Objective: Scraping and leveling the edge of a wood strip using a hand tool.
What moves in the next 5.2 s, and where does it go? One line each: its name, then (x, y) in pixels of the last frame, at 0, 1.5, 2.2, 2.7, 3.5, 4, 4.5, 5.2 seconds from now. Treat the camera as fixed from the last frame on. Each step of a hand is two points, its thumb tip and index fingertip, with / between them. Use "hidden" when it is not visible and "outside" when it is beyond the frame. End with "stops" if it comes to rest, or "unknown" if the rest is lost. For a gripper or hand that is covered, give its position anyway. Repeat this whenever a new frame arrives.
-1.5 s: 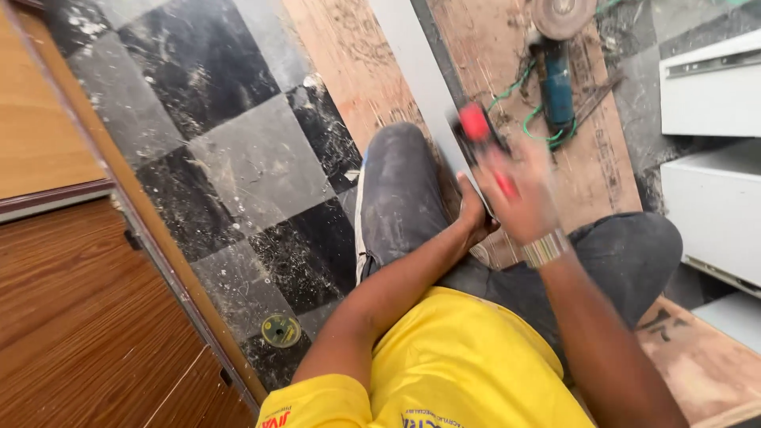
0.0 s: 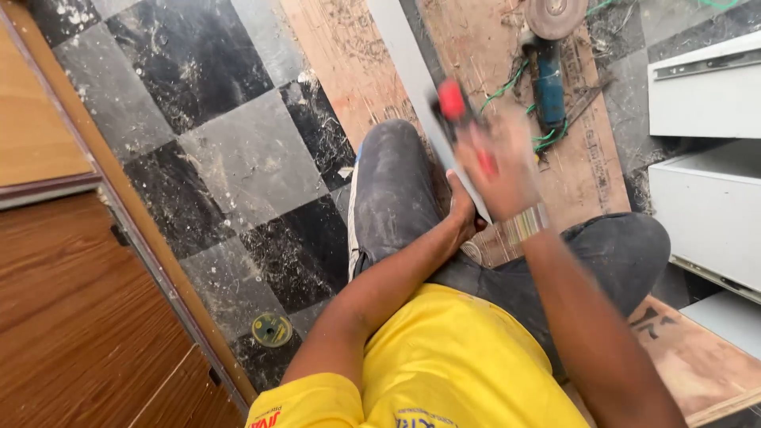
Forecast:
black hand plane with red handles: (465, 128) (441, 106) (424, 52) (464, 173) (459, 131) (506, 242) (427, 47) (432, 24)
long white laminated wood strip: (419, 74) (405, 53) (430, 110) (413, 71) (415, 62) (428, 99) outside outside
left hand: (448, 168)/(489, 182) (449, 172)/(489, 191) (451, 171)/(487, 192) (445, 175)/(485, 187) (456, 178)/(485, 191) (446, 174)/(486, 181) (447, 171)/(484, 184) (462, 161)/(482, 165)
right hand: (461, 154)/(467, 133) (442, 127)/(453, 121) (422, 90)/(426, 75) (458, 193)/(462, 174) (457, 159)/(460, 136) (492, 257)/(499, 241) (426, 89)/(430, 78) (429, 71)/(437, 59)

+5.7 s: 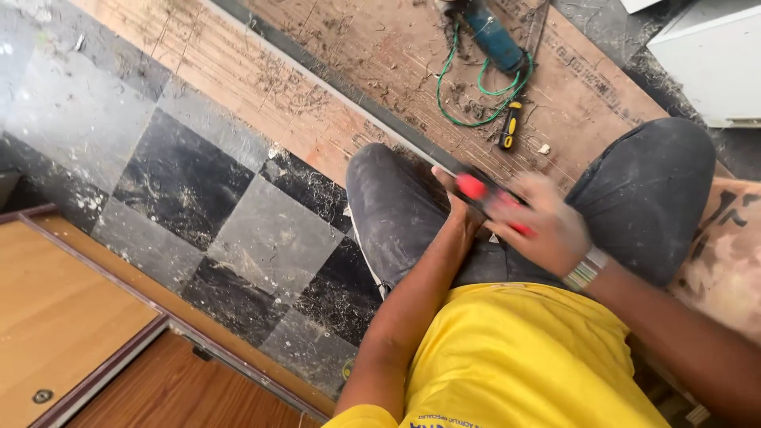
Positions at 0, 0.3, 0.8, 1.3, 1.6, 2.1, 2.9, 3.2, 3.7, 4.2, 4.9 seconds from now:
black hand plane with red handles: (495, 204) (344, 88) (483, 178) (461, 178) (440, 167) (487, 219) (481, 207) (394, 137) (488, 218) (361, 106) (341, 90)
long white laminated wood strip: (339, 93) (260, 28) (344, 81) (341, 86) (352, 92) (375, 111) (375, 108) (353, 99) (387, 116) (361, 105) (368, 112)
left hand: (436, 169)/(470, 169) (441, 152)/(428, 167) (434, 150)/(421, 145) (416, 155)/(443, 144) (425, 156)/(452, 139) (423, 160)/(453, 151) (423, 160)/(465, 144) (423, 161)/(458, 154) (419, 159)/(455, 141) (414, 155)/(451, 138) (411, 151)/(448, 129)
right hand: (491, 228)/(493, 208) (360, 129)/(360, 112) (487, 205)/(491, 187) (463, 208)/(467, 190) (442, 194)/(446, 177) (482, 239)/(482, 217) (476, 229)/(472, 210) (404, 163)/(400, 145) (484, 238)/(484, 218) (370, 135)/(369, 117) (358, 127)/(360, 109)

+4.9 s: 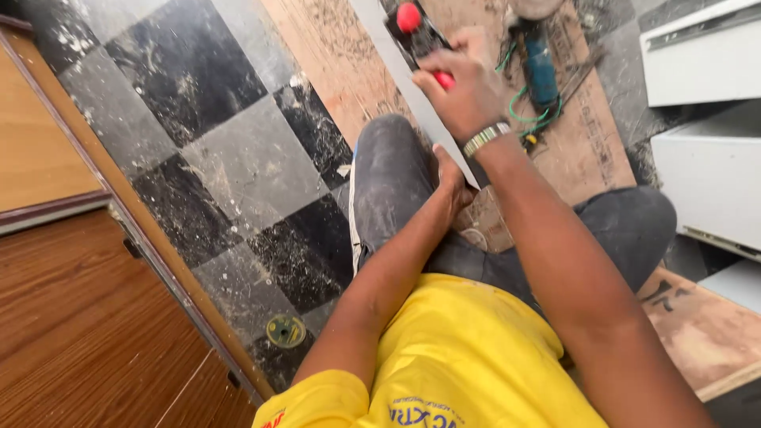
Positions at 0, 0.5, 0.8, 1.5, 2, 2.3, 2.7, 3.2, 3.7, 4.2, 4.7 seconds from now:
black hand plane with red handles: (423, 45) (443, 81) (437, 89) (452, 74) (430, 58) (456, 122) (435, 66) (495, 208) (443, 64) (440, 68) (501, 199)
long white laminated wood strip: (411, 90) (420, 100) (409, 91) (426, 97) (417, 100) (409, 71) (411, 88) (433, 96) (422, 95) (420, 95) (429, 94)
right hand: (422, 87)/(429, 73) (440, 112)/(443, 101) (434, 115)/(438, 99) (446, 113)/(451, 95) (429, 95)/(436, 78) (452, 147)/(459, 129) (433, 100)/(435, 86) (483, 227)/(490, 212) (438, 92)/(441, 74) (441, 110)/(448, 94) (488, 217)/(495, 198)

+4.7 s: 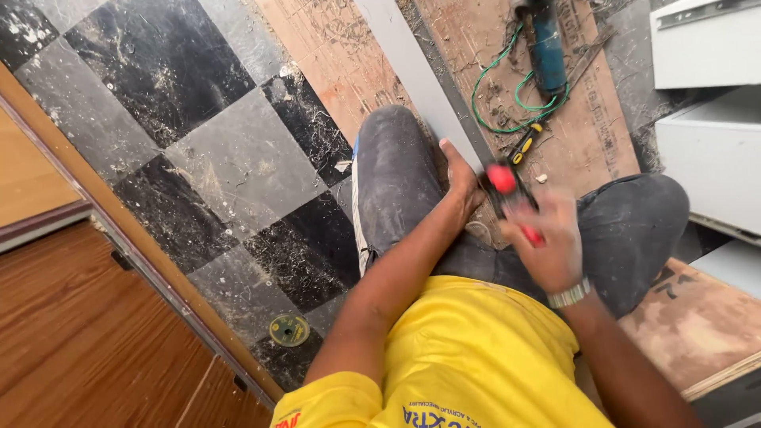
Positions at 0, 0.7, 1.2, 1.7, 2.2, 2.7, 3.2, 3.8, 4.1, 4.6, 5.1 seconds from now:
black hand plane with red handles: (515, 203) (518, 234) (459, 111) (461, 94) (485, 162) (492, 178) outside outside (476, 154) outside (483, 166)
long white laminated wood strip: (428, 83) (426, 94) (400, 51) (395, 33) (410, 65) (414, 73) (416, 90) (417, 98) (398, 53) (411, 84) (402, 62)
left hand: (442, 141)/(481, 137) (442, 149)/(475, 149) (438, 140)/(475, 133) (442, 127)/(479, 119) (437, 144)/(476, 146) (441, 141)/(475, 139) (439, 135)/(475, 127) (439, 138)/(476, 130) (440, 145)/(465, 137) (442, 139)/(477, 135) (441, 146)/(472, 146)
right hand: (501, 223)/(508, 203) (504, 251)/(510, 232) (453, 137)/(455, 115) (457, 134)/(464, 112) (474, 178)/(482, 160) (482, 199)/(485, 177) (399, 28)/(408, 14) (407, 46)/(413, 31) (468, 178)/(471, 154) outside (477, 185)/(484, 165)

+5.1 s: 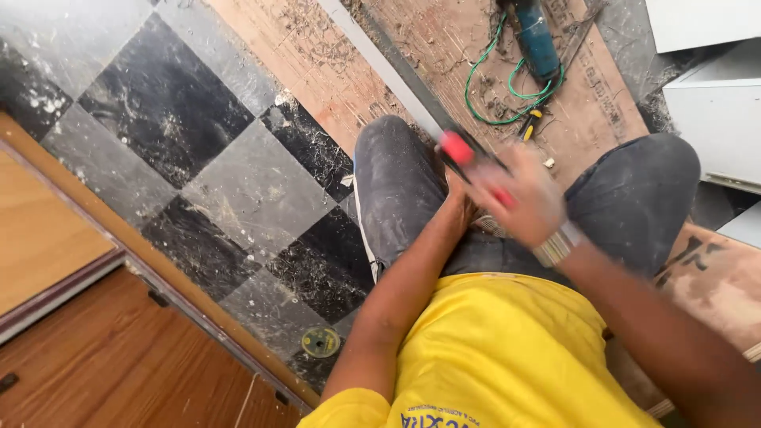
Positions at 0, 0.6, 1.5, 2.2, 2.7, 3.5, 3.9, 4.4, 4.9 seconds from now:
black hand plane with red handles: (477, 171) (508, 221) (453, 111) (459, 117) (524, 216) (496, 170) (467, 118) (417, 29) (502, 175)
long white laminated wood strip: (392, 71) (405, 78) (381, 43) (380, 45) (411, 84) (404, 70) (386, 47) (398, 78) (400, 66)
left hand: (441, 148)/(472, 143) (441, 145)/(474, 145) (441, 142)/(477, 136) (443, 145)/(477, 141) (438, 142)/(471, 143) (442, 142)/(475, 133) (441, 133)/(479, 122) (440, 132)/(479, 134) (439, 140)/(468, 140)
right hand: (474, 191)/(478, 170) (499, 240)/(504, 221) (457, 144)/(461, 118) (462, 150)/(462, 131) (510, 236)/(516, 216) (487, 197)/(490, 172) (463, 150)/(470, 122) (417, 74)/(425, 55) (492, 195)/(499, 171)

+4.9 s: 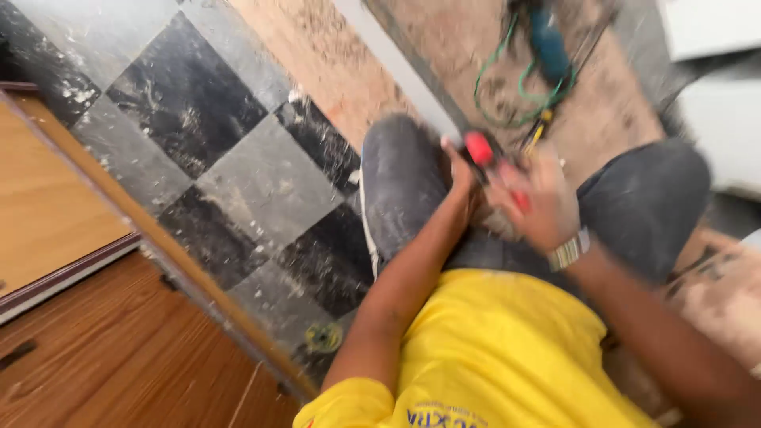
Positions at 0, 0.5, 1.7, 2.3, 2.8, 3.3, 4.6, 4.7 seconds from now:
black hand plane with red handles: (497, 171) (481, 179) (496, 162) (542, 152) (531, 171) (485, 169) (431, 86) outside
long white laminated wood strip: (407, 69) (397, 71) (406, 52) (385, 89) (402, 84) (375, 55) (368, 24) (393, 56)
left hand: (443, 142)/(473, 143) (444, 138)/(468, 137) (474, 105)/(427, 94) (443, 164)/(405, 137) (475, 172)/(430, 136) (486, 169)/(434, 145) (509, 169)/(444, 133) (499, 162)/(439, 134)
right hand: (487, 191)/(495, 167) (473, 201)/(479, 183) (515, 149)/(503, 156) (581, 141)/(546, 138) (539, 192)/(536, 168) (482, 208)/(482, 179) (428, 110)/(427, 86) outside

